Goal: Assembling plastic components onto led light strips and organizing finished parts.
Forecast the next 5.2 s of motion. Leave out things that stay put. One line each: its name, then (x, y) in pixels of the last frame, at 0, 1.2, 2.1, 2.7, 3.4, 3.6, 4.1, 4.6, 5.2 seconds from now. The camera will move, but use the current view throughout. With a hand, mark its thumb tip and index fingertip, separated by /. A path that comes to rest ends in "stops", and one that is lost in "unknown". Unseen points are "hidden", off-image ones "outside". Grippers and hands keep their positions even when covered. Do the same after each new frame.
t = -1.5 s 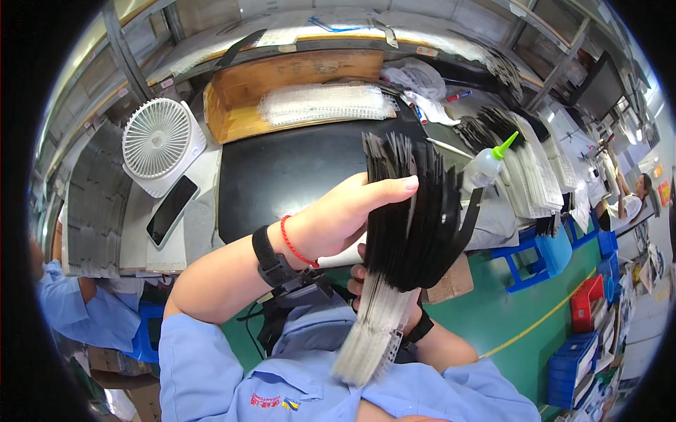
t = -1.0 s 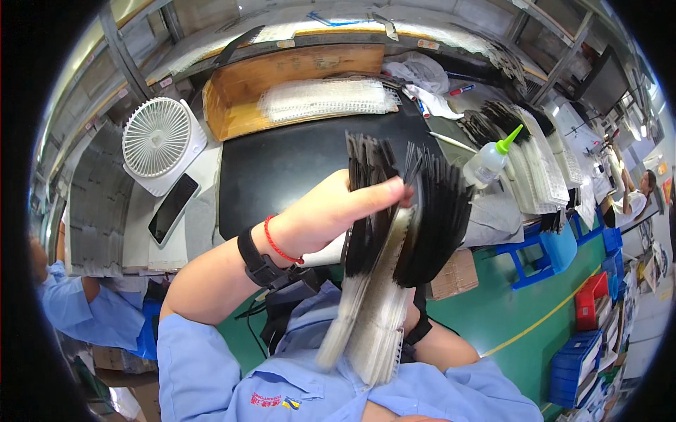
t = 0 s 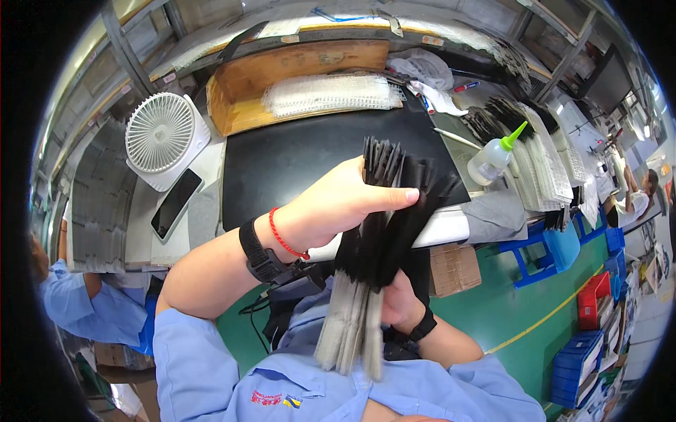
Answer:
stack of translucent keyboard sheets with black tails: (372, 256) (454, 218) (421, 180) (419, 174) stops
stack of translucent keyboard sheets with black tails: (334, 95) (334, 95) (334, 95) (333, 94) (333, 93) (337, 91) (339, 91) (341, 66) (407, 186)
left hand: (416, 191)/(418, 192) (263, 156)/(263, 137) (297, 98)/(283, 79) (292, 79)/(295, 87) (298, 78)/(302, 86) (301, 76)/(309, 82) (311, 79)/(316, 88) (312, 59)/(320, 60) (361, 339)/(359, 256)
right hand: (382, 256)/(344, 253) (460, 215)/(428, 213) (422, 166)/(415, 167) (437, 161)/(470, 137) (373, 83)/(386, 93) (375, 85)/(386, 95) (373, 85)/(379, 95) (407, 69)/(402, 87) (442, 161)/(381, 158)

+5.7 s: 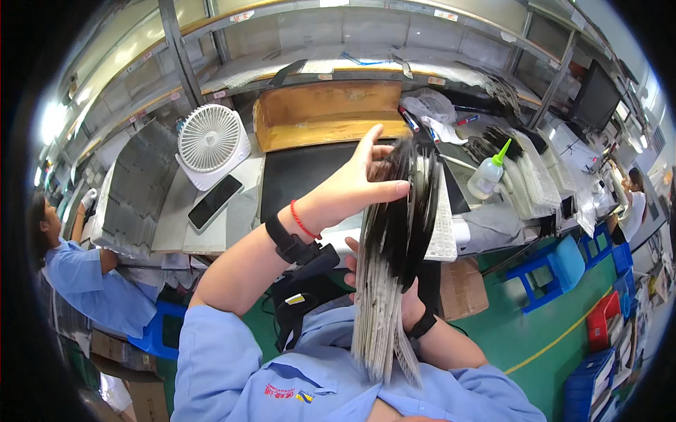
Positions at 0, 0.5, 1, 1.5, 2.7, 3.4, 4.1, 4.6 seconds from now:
stack of translucent keyboard sheets with black tails: (391, 258) (371, 257) (380, 251) (373, 232) (381, 191) (383, 178) (383, 253) (365, 281)
left hand: (399, 176)/(376, 128) (388, 183)/(376, 153) (372, 135)/(386, 136) (282, 171)/(307, 141) (281, 210)/(272, 161) (372, 224)/(368, 182) (344, 251)/(399, 252) (349, 271)/(394, 268)
right hand: (395, 260)/(351, 246) (401, 270)/(361, 266) (381, 248)/(348, 252) (406, 215)/(367, 215) (405, 192)/(375, 170) (369, 202)/(384, 178) (399, 204)/(400, 143) (341, 265)/(336, 197)

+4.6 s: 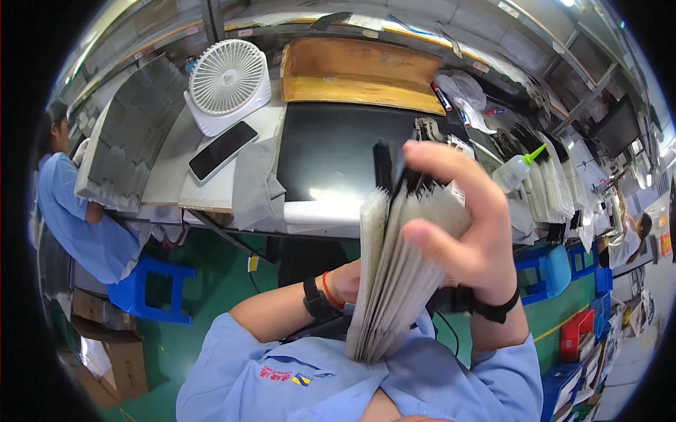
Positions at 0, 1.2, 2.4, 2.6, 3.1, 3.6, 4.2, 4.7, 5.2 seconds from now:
stack of translucent keyboard sheets with black tails: (396, 258) (396, 244) (504, 163) (504, 175) (474, 189) (471, 192) (469, 181) stops
left hand: (382, 246)/(420, 247) (375, 272)/(411, 243) (498, 101)/(499, 122) (497, 131)/(496, 134) (479, 155)/(473, 147) (493, 124)/(478, 132) (469, 169)/(461, 187) (242, 154)/(222, 124) (222, 170)/(210, 142)
right hand: (414, 245)/(417, 164) (382, 270)/(389, 218) (519, 223)/(521, 217) (511, 225)/(512, 222) (484, 224)/(479, 214) (489, 170)/(495, 169) (474, 146)/(458, 157) (524, 188)/(514, 175) (524, 201)/(511, 181)

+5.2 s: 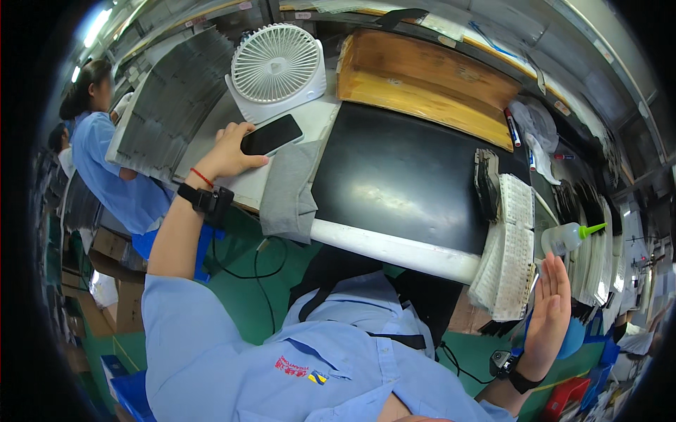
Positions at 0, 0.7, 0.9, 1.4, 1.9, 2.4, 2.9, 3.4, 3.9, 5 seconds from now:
stack of translucent keyboard sheets with black tails: (511, 249) (511, 249) (511, 249) (516, 251) (514, 255) (508, 236) (510, 232) (511, 219) stops
left hand: (260, 161)/(253, 128) (255, 170)/(250, 130) (253, 168)/(252, 132) (195, 135)/(202, 131) (490, 327)/(494, 238) (493, 280)/(488, 226) (500, 258)/(489, 214) (446, 248)/(447, 256) (410, 232)/(411, 222) (402, 214)/(395, 194)
right hand: (560, 293)/(558, 258) (563, 313)/(564, 278) (554, 313)/(556, 278) (546, 281)/(540, 267) (557, 290)/(543, 270) (535, 266)/(525, 250) (550, 259)/(524, 239) (551, 288)/(542, 269) (548, 289)/(529, 268) (472, 380)/(470, 376)

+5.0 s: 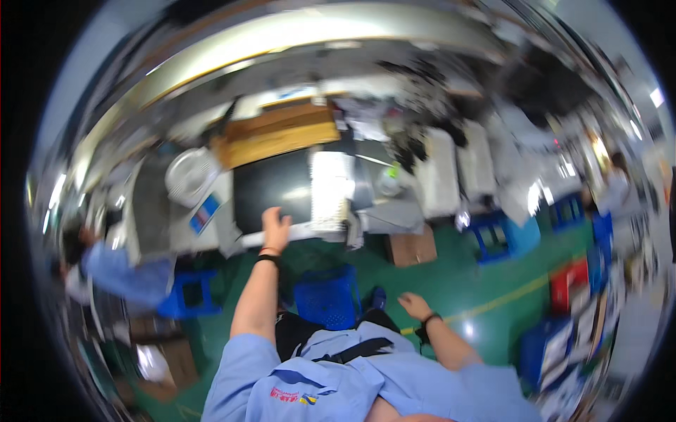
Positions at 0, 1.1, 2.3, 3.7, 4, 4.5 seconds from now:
left hand: (287, 218)/(280, 209) outside outside outside outside outside
right hand: (398, 299)/(401, 298) (280, 393)/(276, 388) (147, 347)/(148, 341) (139, 416)/(136, 413) (118, 388)/(118, 387) (127, 401)/(126, 398)

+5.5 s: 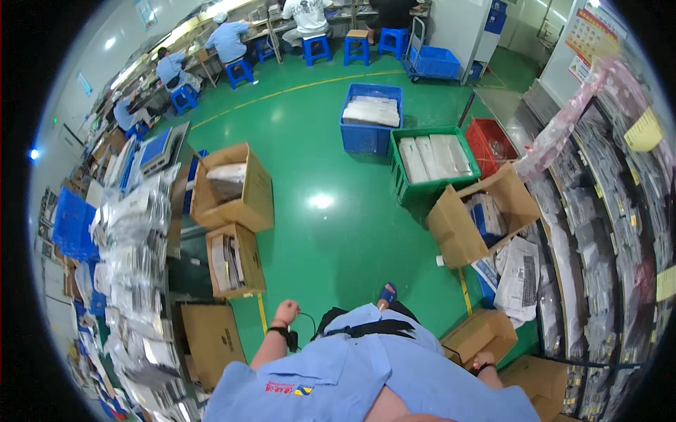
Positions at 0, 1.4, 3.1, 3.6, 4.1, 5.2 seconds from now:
left hand: (296, 302)/(296, 306) (298, 121)/(300, 124) (369, 109)/(367, 111) (373, 135)/(372, 134) (433, 238)/(429, 237) outside
right hand: (473, 359)/(472, 362) (393, 108)/(394, 111) (272, 208)/(275, 212) (336, 225)/(335, 228) (331, 300)/(331, 303) outside/(299, 421)

